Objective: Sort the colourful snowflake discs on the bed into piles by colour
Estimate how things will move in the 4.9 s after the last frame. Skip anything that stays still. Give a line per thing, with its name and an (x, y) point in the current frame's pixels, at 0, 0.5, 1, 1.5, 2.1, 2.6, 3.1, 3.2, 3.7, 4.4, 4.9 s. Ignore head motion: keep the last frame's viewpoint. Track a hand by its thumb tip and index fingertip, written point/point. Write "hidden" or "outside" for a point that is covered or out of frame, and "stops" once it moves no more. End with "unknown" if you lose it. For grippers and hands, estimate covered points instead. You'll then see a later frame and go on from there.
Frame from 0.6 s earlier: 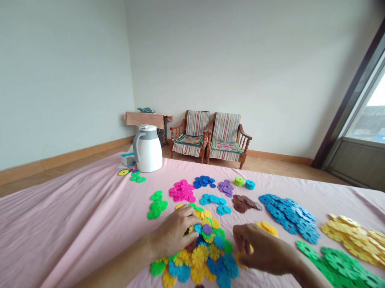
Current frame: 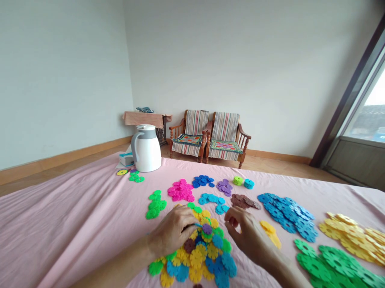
purple snowflake disc: (207, 229) (207, 229) (207, 229) hidden hidden (222, 211) (225, 188) (221, 186) hidden hidden hidden
light blue snowflake disc: (197, 226) (206, 208) hidden hidden hidden hidden hidden hidden hidden hidden hidden
left hand: (197, 227)/(201, 230) (204, 208)/(204, 215) (199, 208)/(204, 210) (197, 230)/(203, 227) (198, 230)/(202, 234) (192, 225)/(197, 226) (178, 206)/(184, 207) (175, 204)/(181, 204) (178, 206)/(183, 208) (203, 247)/(204, 238) (204, 265)/(203, 246)
right hand: (231, 221)/(228, 226) (233, 217)/(234, 224) (222, 224)/(218, 226) (212, 229)/(208, 236) (209, 231)/(205, 241) (224, 209)/(223, 216) (226, 186)/(224, 191) (221, 192)/(220, 198) (209, 251)/(202, 241) (215, 237)/(214, 238) (219, 219)/(219, 223)

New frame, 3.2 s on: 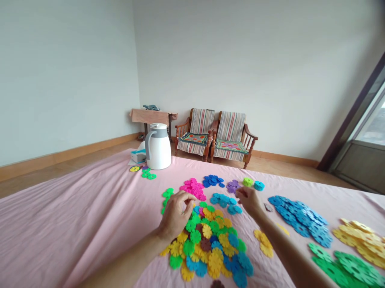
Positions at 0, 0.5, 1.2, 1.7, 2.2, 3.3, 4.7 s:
dark blue snowflake disc: (214, 239) (214, 239) (214, 239) (216, 244) (214, 198) hidden hidden
left hand: (192, 201)/(197, 202) (194, 204)/(199, 206) (220, 243)/(221, 236) (222, 261)/(221, 243) (216, 200)/(214, 198) (208, 218)/(214, 220) (205, 222)/(210, 225)
right hand: (235, 192)/(233, 197) (227, 248)/(219, 238) (232, 235)/(230, 237) (234, 218)/(234, 222) (235, 218)/(233, 221) (234, 219)/(233, 222) (223, 237)/(210, 227)

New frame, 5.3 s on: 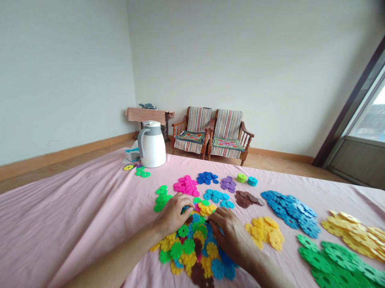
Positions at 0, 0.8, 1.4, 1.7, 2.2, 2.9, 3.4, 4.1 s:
brown snowflake disc: hidden hidden (205, 220) (246, 199) hidden hidden hidden hidden
brown snowflake disc: hidden (198, 246) (198, 246) (198, 246) (198, 246) (208, 233) (247, 198) hidden
left hand: (193, 208)/(197, 210) (193, 210)/(197, 212) (204, 218)/(203, 221) (195, 204)/(195, 210) stops
right hand: (212, 222)/(208, 228) (222, 206)/(221, 212) (211, 217)/(209, 222) (249, 199)/(249, 201) (210, 240)/(200, 238) (211, 230)/(208, 232) (250, 198)/(249, 198) (219, 237)/(216, 233)

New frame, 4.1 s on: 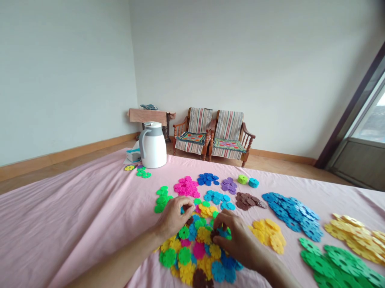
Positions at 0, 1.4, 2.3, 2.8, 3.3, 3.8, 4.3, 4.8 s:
brown snowflake disc: hidden (193, 220) (190, 222) (191, 226) (191, 223) (190, 225) (189, 223) (201, 225)
light blue snowflake disc: hidden hidden hidden (244, 205) (254, 200) (224, 217) hidden hidden
left hand: (194, 206)/(194, 213) (188, 227)/(188, 225) (194, 236)/(196, 230) (194, 236)/(196, 229) (193, 234)/(196, 231) (191, 241)/(197, 231) (190, 236)/(197, 230) (202, 224)/(202, 222)

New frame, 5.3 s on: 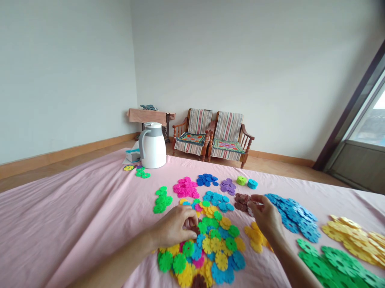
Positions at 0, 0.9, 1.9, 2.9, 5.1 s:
brown snowflake disc: (194, 228) (238, 203) hidden hidden hidden
brown snowflake disc: hidden hidden (192, 218) (250, 202) hidden
brown snowflake disc: (199, 282) (199, 282) (199, 282) (200, 283) (243, 200)
left hand: (194, 240)/(196, 232) (191, 218)/(204, 219) (188, 227)/(195, 223) outside outside/(212, 269)
right hand: (250, 201)/(250, 199) (236, 204)/(237, 205) (229, 209)/(226, 208) (248, 199)/(249, 198) (245, 201)/(244, 202)

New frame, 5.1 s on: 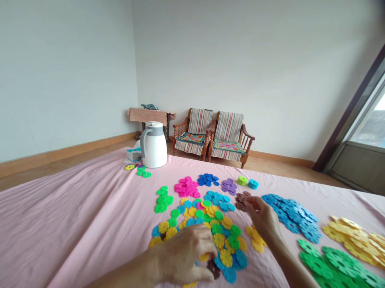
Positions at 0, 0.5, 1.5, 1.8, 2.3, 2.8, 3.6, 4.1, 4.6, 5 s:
brown snowflake disc: (214, 269) (215, 253) (246, 203) hidden hidden hidden hidden hidden hidden hidden
brown snowflake disc: hidden hidden hidden hidden (178, 237) (179, 236) (215, 218) (254, 203) hidden hidden
left hand: (216, 287)/(214, 268) (212, 254)/(216, 261) (199, 217)/(203, 219) (189, 204)/(192, 204) (189, 205)/(192, 207) (173, 243)/(181, 231) (198, 219)/(197, 221) (193, 217)/(193, 219) (155, 239)/(167, 237) (170, 237)/(176, 231)
right hand: (246, 201)/(245, 202) (232, 208)/(230, 210) (246, 202)/(245, 202) (201, 239)/(192, 227) (205, 253)/(202, 250) (204, 243)/(201, 247) (216, 217)/(218, 221) (256, 200)/(256, 200) (246, 202)/(245, 205) unknown

